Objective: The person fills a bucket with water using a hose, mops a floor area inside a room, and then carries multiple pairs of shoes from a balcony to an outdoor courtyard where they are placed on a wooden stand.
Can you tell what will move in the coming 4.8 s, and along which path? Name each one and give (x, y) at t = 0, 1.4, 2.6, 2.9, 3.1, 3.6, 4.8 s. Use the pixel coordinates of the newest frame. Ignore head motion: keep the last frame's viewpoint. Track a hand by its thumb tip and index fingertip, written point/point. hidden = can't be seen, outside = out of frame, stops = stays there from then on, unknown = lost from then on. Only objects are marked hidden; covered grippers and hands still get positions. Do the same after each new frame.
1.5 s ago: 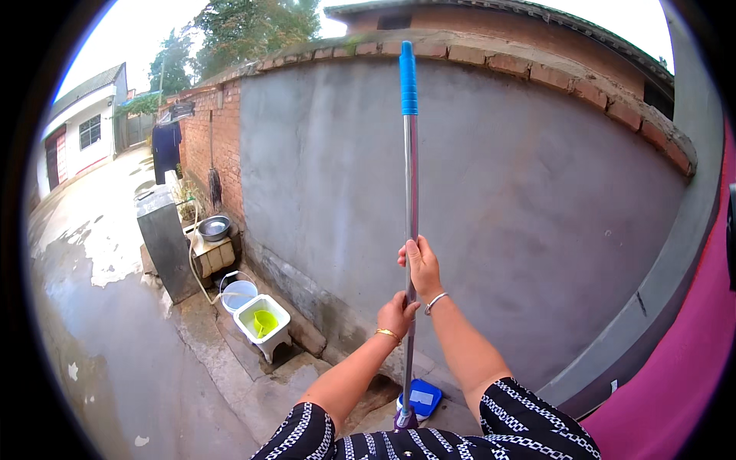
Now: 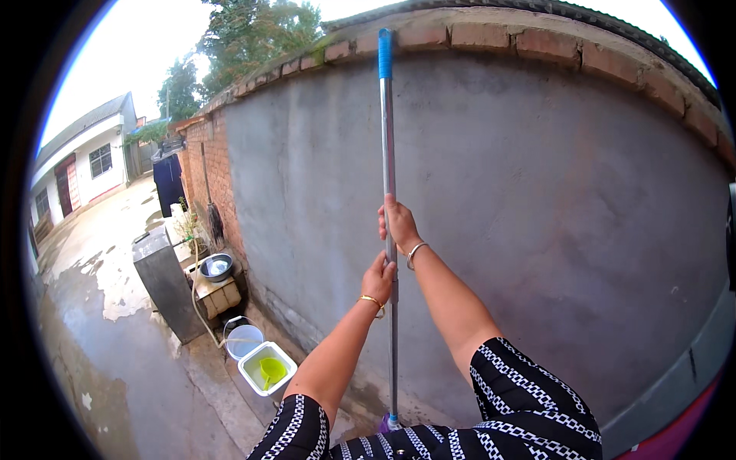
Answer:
purple-headed mop with metal pole and blue grip: (391, 242) (347, 389) stops
beige rubber water hose: (201, 319) (201, 319) (201, 319) (201, 319) (201, 319) (216, 337) (196, 314)
left hand: (392, 265)/(383, 252) (159, 440)/(163, 437) (209, 324)/(212, 326) (223, 329)/(226, 331) (227, 337)/(231, 338) (236, 353)/(240, 350) (203, 325)/(204, 330)
right hand: (389, 195)/(381, 214) (207, 421)/(207, 422) (213, 330)/(213, 330) (222, 324)/(225, 324) (223, 320)/(229, 322) (239, 358)/(243, 358) (193, 324)/(192, 326)

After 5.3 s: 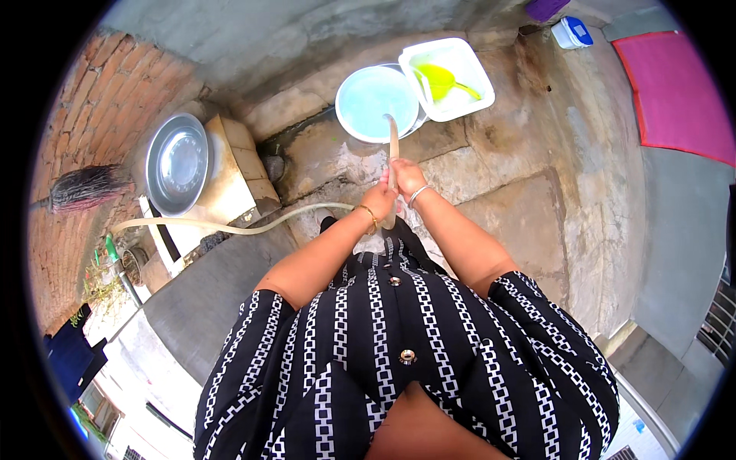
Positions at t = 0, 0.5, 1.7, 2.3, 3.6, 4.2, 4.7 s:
beige rubber water hose: (322, 206) (310, 194) (327, 179) (305, 192) (389, 214) (396, 208) (393, 220)
left hand: (395, 192)/(394, 195) (362, 183)/(361, 188) (383, 121)/(385, 124) (349, 158)/(356, 157) (372, 199)/(373, 198) (379, 192)/(383, 184) (386, 200)/(389, 196)
right hand: (391, 158)/(385, 163) (373, 155)/(365, 159) (395, 100)/(397, 97) (369, 110)/(356, 116) (386, 168)/(375, 174) (425, 157)/(411, 156) (414, 172)/(402, 171)

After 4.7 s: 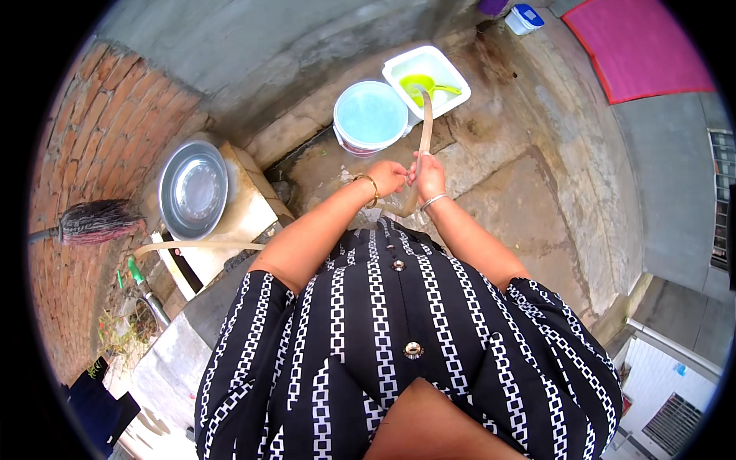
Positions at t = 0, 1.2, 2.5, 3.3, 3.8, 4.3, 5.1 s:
beige rubber water hose: (408, 209) (401, 211) (401, 209) (400, 212) (400, 215) (398, 216) (394, 218)
left hand: (406, 179)/(407, 178) (395, 179)/(398, 182) (395, 170)/(395, 169) (396, 174)/(397, 174) (396, 176)/(398, 176) (396, 176)/(398, 176) (389, 180)/(392, 180)
right hand: (424, 152)/(414, 154) (403, 153)/(393, 160) (402, 152)/(391, 159) (402, 157)/(391, 164) (402, 158)/(391, 167) unknown

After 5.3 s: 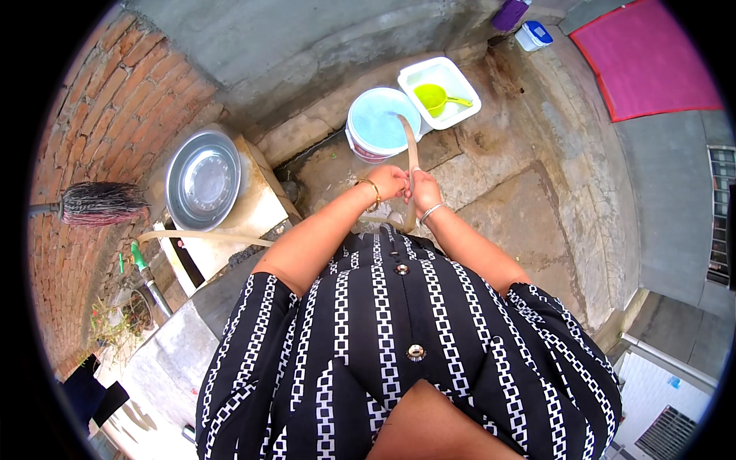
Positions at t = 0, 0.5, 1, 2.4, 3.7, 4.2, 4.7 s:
beige rubber water hose: (409, 221) (407, 223) (406, 224) (407, 224) (418, 204) (416, 177) (417, 181)
left hand: (407, 183)/(409, 184) (407, 185)/(409, 186) (405, 185)/(406, 184) (407, 186)/(408, 187) (410, 153)/(410, 149) (422, 147)/(420, 143) (430, 152)/(428, 148)
right hand: (415, 168)/(405, 175) (415, 169)/(404, 176) (415, 169)/(404, 175) (415, 171)/(403, 178) (453, 147)/(442, 149) (452, 130)/(440, 131) (453, 132)/(440, 133)

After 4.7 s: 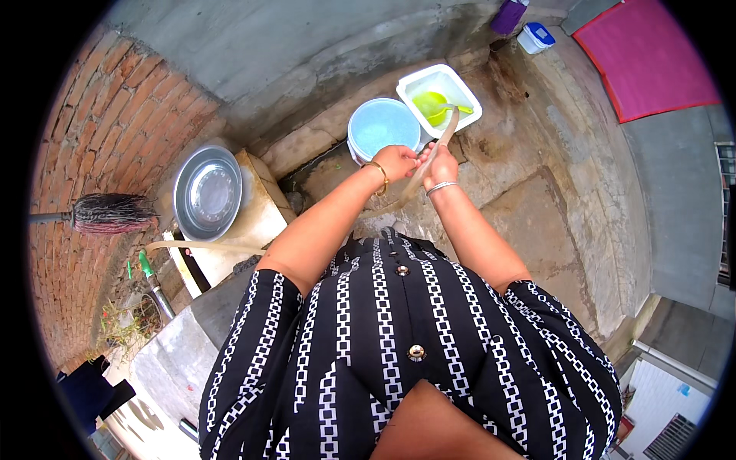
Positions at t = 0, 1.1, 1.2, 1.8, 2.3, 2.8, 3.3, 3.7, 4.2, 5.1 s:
beige rubber water hose: (408, 193) (410, 199) (401, 207) (308, 233) (240, 245) (236, 236) (234, 234) (238, 227) (238, 222) (238, 210)
left hand: (418, 163)/(417, 160) (413, 167)/(418, 167) (402, 173)/(407, 174) (192, 214)/(187, 219) (133, 255)/(136, 272) (143, 266)/(139, 264) (142, 268)/(136, 264) (141, 266)/(133, 263) (136, 258)/(131, 263) (161, 248)/(161, 245)
right hand: (443, 142)/(430, 144) (434, 150)/(421, 153) (421, 155)/(409, 160) (227, 198)/(228, 207) (165, 231)/(164, 238) (173, 226)/(174, 231) (171, 218)/(171, 226) (176, 212)/(176, 220) (172, 202)/(172, 213) (159, 191)/(159, 202)

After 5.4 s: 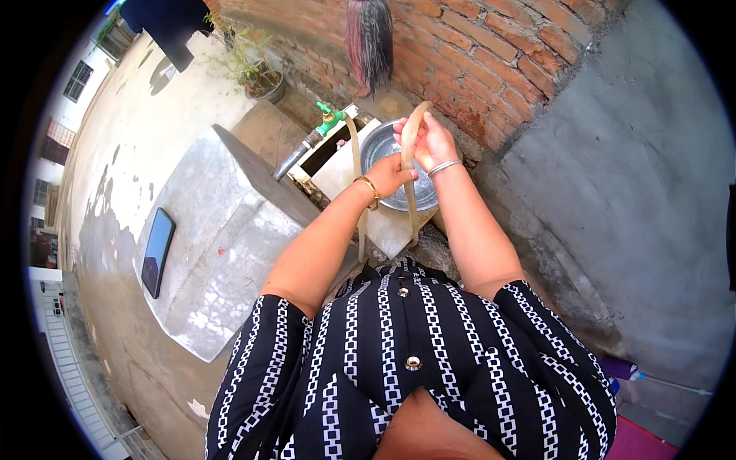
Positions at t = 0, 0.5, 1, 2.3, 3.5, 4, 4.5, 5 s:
beige rubber water hose: (412, 207) (407, 229) (359, 190) (406, 212) (406, 212) hidden hidden hidden
left hand: (413, 178)/(413, 172) (417, 192)/(412, 191) (325, 67)/(301, 56) (323, 423)/(307, 403) outside outside outside outside
right hand: (424, 117)/(408, 120) (403, 268)/(399, 264) (347, 184)/(345, 168) (326, 417)/(318, 394) outside outside outside outside

